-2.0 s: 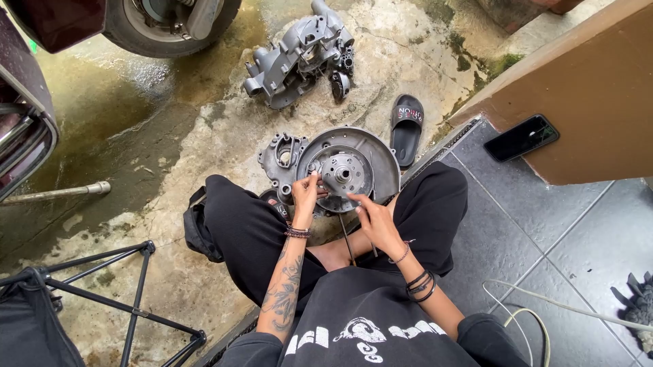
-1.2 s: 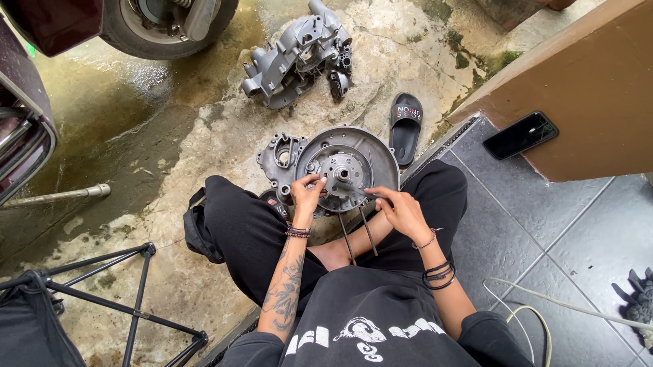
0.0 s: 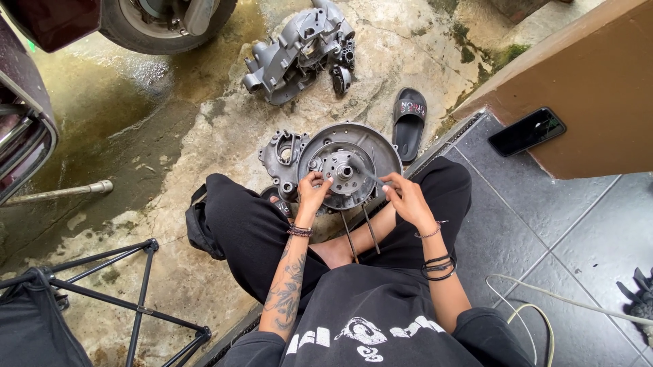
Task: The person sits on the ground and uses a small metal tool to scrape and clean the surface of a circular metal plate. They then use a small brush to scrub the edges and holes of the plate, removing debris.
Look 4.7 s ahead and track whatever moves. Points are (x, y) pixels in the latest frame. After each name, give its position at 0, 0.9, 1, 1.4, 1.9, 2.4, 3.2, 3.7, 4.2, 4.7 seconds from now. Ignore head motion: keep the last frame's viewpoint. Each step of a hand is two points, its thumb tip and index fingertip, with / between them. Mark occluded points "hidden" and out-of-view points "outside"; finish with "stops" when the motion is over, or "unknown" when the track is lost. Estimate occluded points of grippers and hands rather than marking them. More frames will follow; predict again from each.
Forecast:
flat dark metal scraping tool: (374, 177) (362, 149) (357, 153) (362, 147) (363, 156) (336, 188) (334, 174) (328, 171) (331, 165) (329, 176)
left hand: (331, 180)/(327, 178) (336, 181)/(326, 174) (335, 181)/(326, 172) (334, 179)/(322, 165) (333, 179)/(321, 167) (331, 179)/(330, 179) (328, 186)/(332, 172) (327, 186)/(330, 172) (327, 176)/(330, 164) (327, 188)/(329, 179)
right hand: (385, 188)/(378, 179) (378, 145)/(380, 145) (371, 149)/(372, 149) (377, 142)/(382, 143) (376, 155)/(380, 158) (340, 195)/(337, 190) (358, 182)/(364, 156) (358, 182)/(364, 156) (359, 179)/(364, 153) (356, 182)/(358, 154)

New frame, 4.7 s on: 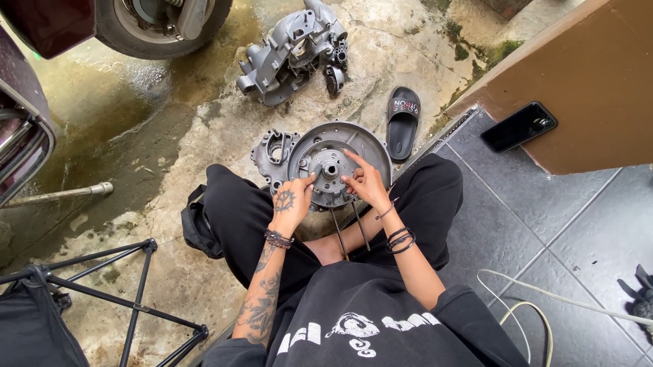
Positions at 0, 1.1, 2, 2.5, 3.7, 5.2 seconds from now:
flat dark metal scraping tool: (314, 173) (360, 194) (379, 173) (364, 194) (359, 165) (352, 160)
left hand: (312, 186)/(315, 176) (332, 179)/(331, 161) (333, 180)/(320, 163) (332, 185)/(311, 153) stops
right hand: (342, 179)/(344, 152) (370, 213)/(360, 218) (385, 198)/(376, 205) (369, 201)/(370, 215) (375, 173)/(368, 168) (375, 165)/(372, 164)

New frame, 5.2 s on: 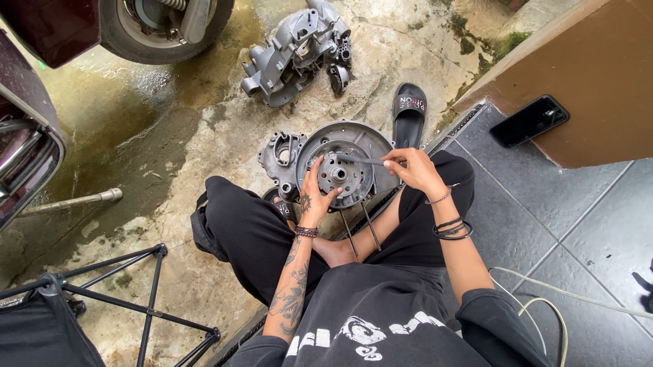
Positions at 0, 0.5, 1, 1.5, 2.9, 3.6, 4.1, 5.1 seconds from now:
round perforated metal plate: (340, 175) (340, 176) (341, 175) (342, 175) (343, 169) (341, 169) (345, 170) (337, 162)
flat dark metal scraping tool: (362, 160) (361, 156) (365, 157) (374, 172) (360, 193) (368, 203) (381, 171) (362, 164)
left hand: (343, 188)/(323, 153) (342, 189)/(320, 154) (342, 189)/(319, 156) (344, 189)/(319, 158) (349, 183)/(317, 158) (325, 182)/(312, 171) (327, 180)/(320, 173) (321, 160)/(313, 153)
right hand: (385, 164)/(382, 163) (385, 160)/(381, 160) (389, 163)/(385, 161) (391, 184)/(385, 179) (364, 212)/(356, 215) (366, 202)/(363, 215) (383, 187)/(374, 185) (359, 164)/(358, 166)

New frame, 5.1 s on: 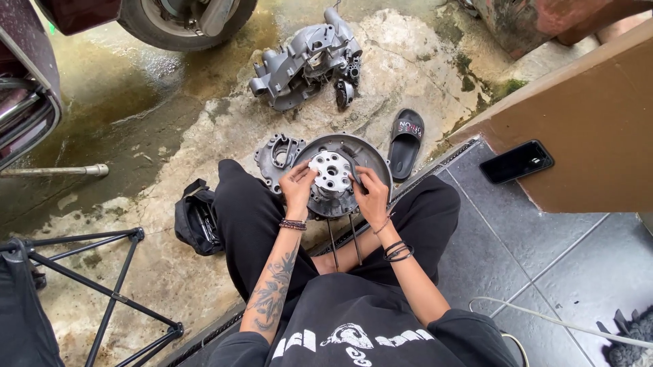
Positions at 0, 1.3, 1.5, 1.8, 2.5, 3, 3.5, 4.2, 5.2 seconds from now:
flat dark metal scraping tool: (356, 177) (359, 180) (355, 187) (347, 200) (335, 205) (338, 199) (337, 200) (326, 197) (346, 182)
left hand: (316, 168)/(309, 159) (322, 180)/(312, 169) (327, 186)/(315, 173) (327, 184)/(313, 174) (328, 185)/(315, 174) (328, 185)/(315, 174) (328, 185)/(316, 173) (302, 172)/(313, 174) (331, 185)/(309, 172)
right hand: (353, 177)/(352, 178) (362, 192)/(352, 188) (358, 201)/(348, 196) (355, 214)/(343, 222) (334, 217)/(328, 229) (339, 206)/(332, 218) (339, 206)/(332, 218) (337, 211)/(333, 222) (351, 189)/(346, 203)

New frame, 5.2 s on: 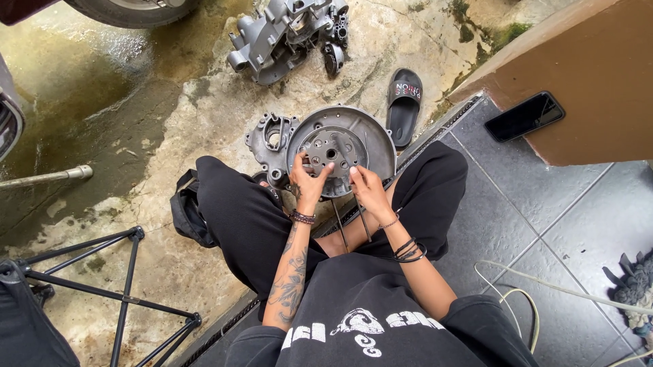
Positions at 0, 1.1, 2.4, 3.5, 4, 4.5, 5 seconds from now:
flat dark metal scraping tool: (348, 160) (349, 168) (356, 177) (319, 149) (323, 172) (325, 171) (313, 149)
left hand: (331, 164)/(306, 153) (337, 167)/(314, 143) (338, 165)/(321, 150) (319, 167)/(325, 138) (323, 193)/(330, 161) (327, 190)/(332, 160) (313, 167)/(317, 136)
right hand: (354, 168)/(351, 183) (353, 175)/(352, 192) (362, 186)/(350, 189) (346, 163)/(357, 137) stops

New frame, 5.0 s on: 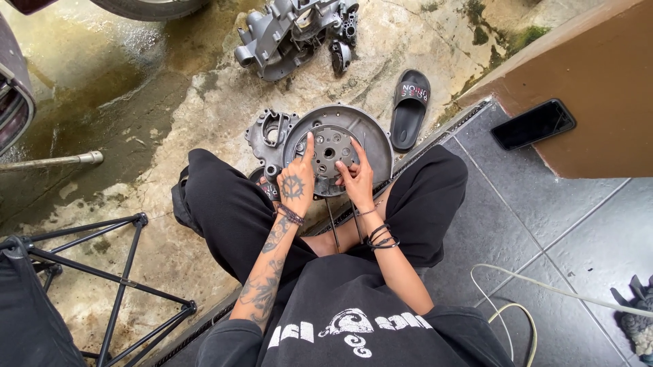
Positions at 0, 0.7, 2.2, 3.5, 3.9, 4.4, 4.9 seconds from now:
flat dark metal scraping tool: (305, 147) (306, 142) (310, 150) (307, 162) (315, 172) (298, 152) (301, 142)
left hand: (305, 166)/(309, 134) (306, 160)/(310, 129) (314, 167)/(318, 140) (307, 182)/(295, 160) (307, 182)/(301, 159) (312, 162)/(294, 146) (306, 157)/(287, 141)
right hand: (340, 163)/(353, 140) (339, 163)/(352, 140) (339, 163)/(351, 140) (350, 169)/(364, 152) (357, 193)/(362, 179) (324, 224)/(333, 198) (321, 206)/(329, 176)

